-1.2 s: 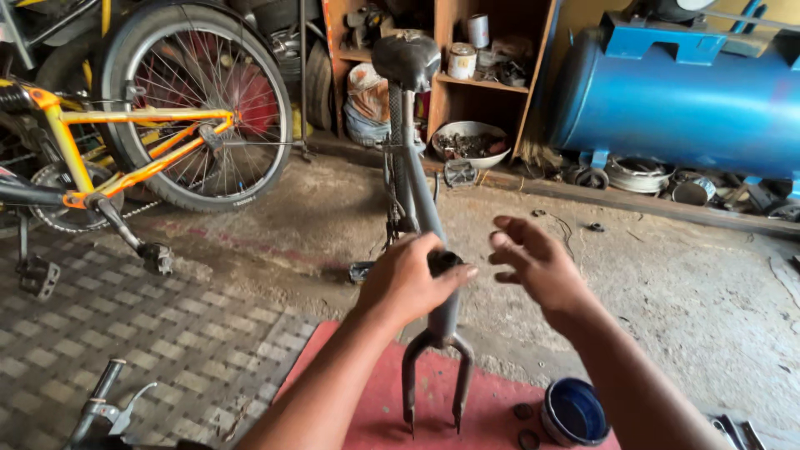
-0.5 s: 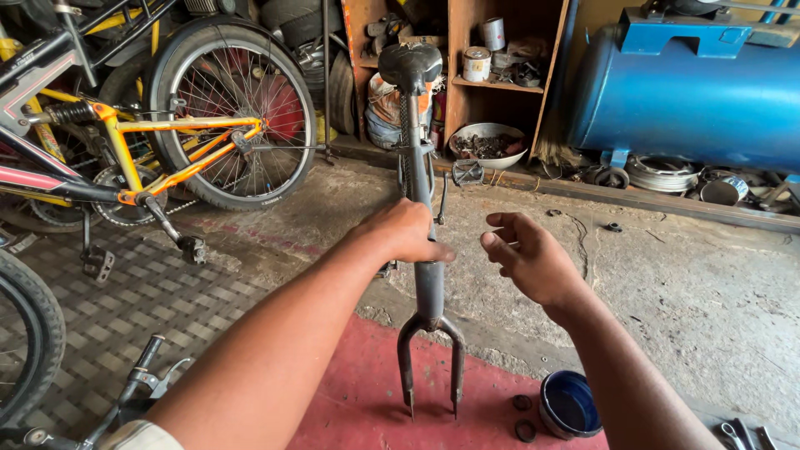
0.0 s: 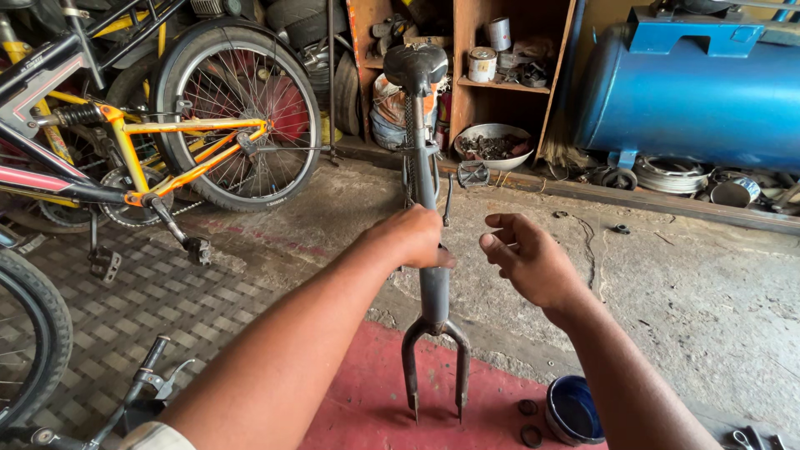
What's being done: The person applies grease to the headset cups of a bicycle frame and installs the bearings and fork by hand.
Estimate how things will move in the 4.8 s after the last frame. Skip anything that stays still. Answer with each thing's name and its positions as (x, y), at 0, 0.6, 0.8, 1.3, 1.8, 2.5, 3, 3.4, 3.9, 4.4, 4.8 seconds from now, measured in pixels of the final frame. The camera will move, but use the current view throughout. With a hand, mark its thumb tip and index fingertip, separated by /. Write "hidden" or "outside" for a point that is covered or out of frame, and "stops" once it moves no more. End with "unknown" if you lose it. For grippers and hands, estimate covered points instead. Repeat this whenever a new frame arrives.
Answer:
left hand: (447, 267)/(426, 247) (441, 272)/(449, 247) (451, 263)/(424, 243) (447, 264)/(429, 246) (442, 264)/(433, 242) (448, 261)/(422, 246) (447, 267)/(431, 248) (441, 274)/(434, 245) (411, 248)/(399, 268) (445, 323)/(429, 316) (456, 262)/(404, 218)
right hand: (483, 240)/(488, 223) (477, 250)/(483, 229) (476, 254)/(482, 231) (437, 326)/(459, 291) (449, 343)/(454, 327) (447, 341)/(450, 328) (444, 342)/(449, 331) (448, 350)/(449, 331) (451, 251)/(460, 243) (423, 265)/(431, 246) (488, 270)/(489, 264)

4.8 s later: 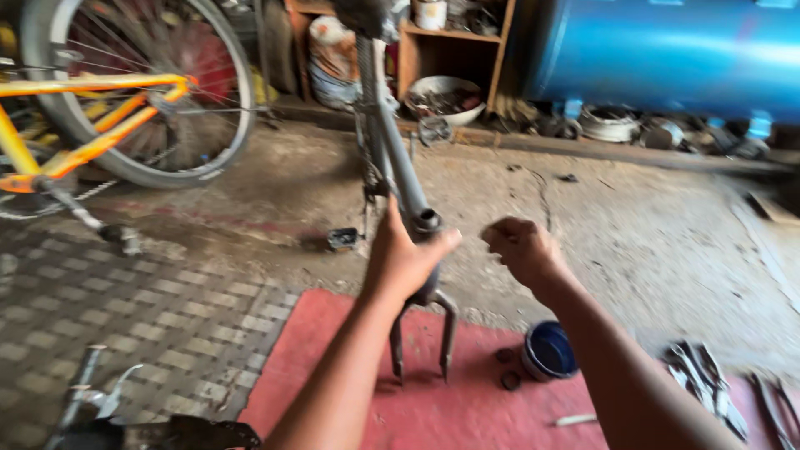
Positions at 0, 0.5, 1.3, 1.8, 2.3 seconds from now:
left hand: (458, 233)/(394, 187) (500, 214)/(474, 165) (509, 218)/(498, 176) stops
right hand: (482, 237)/(482, 231) (498, 380)/(503, 368) (511, 348)/(522, 346) (496, 359)/(511, 355) (495, 359)/(513, 347)

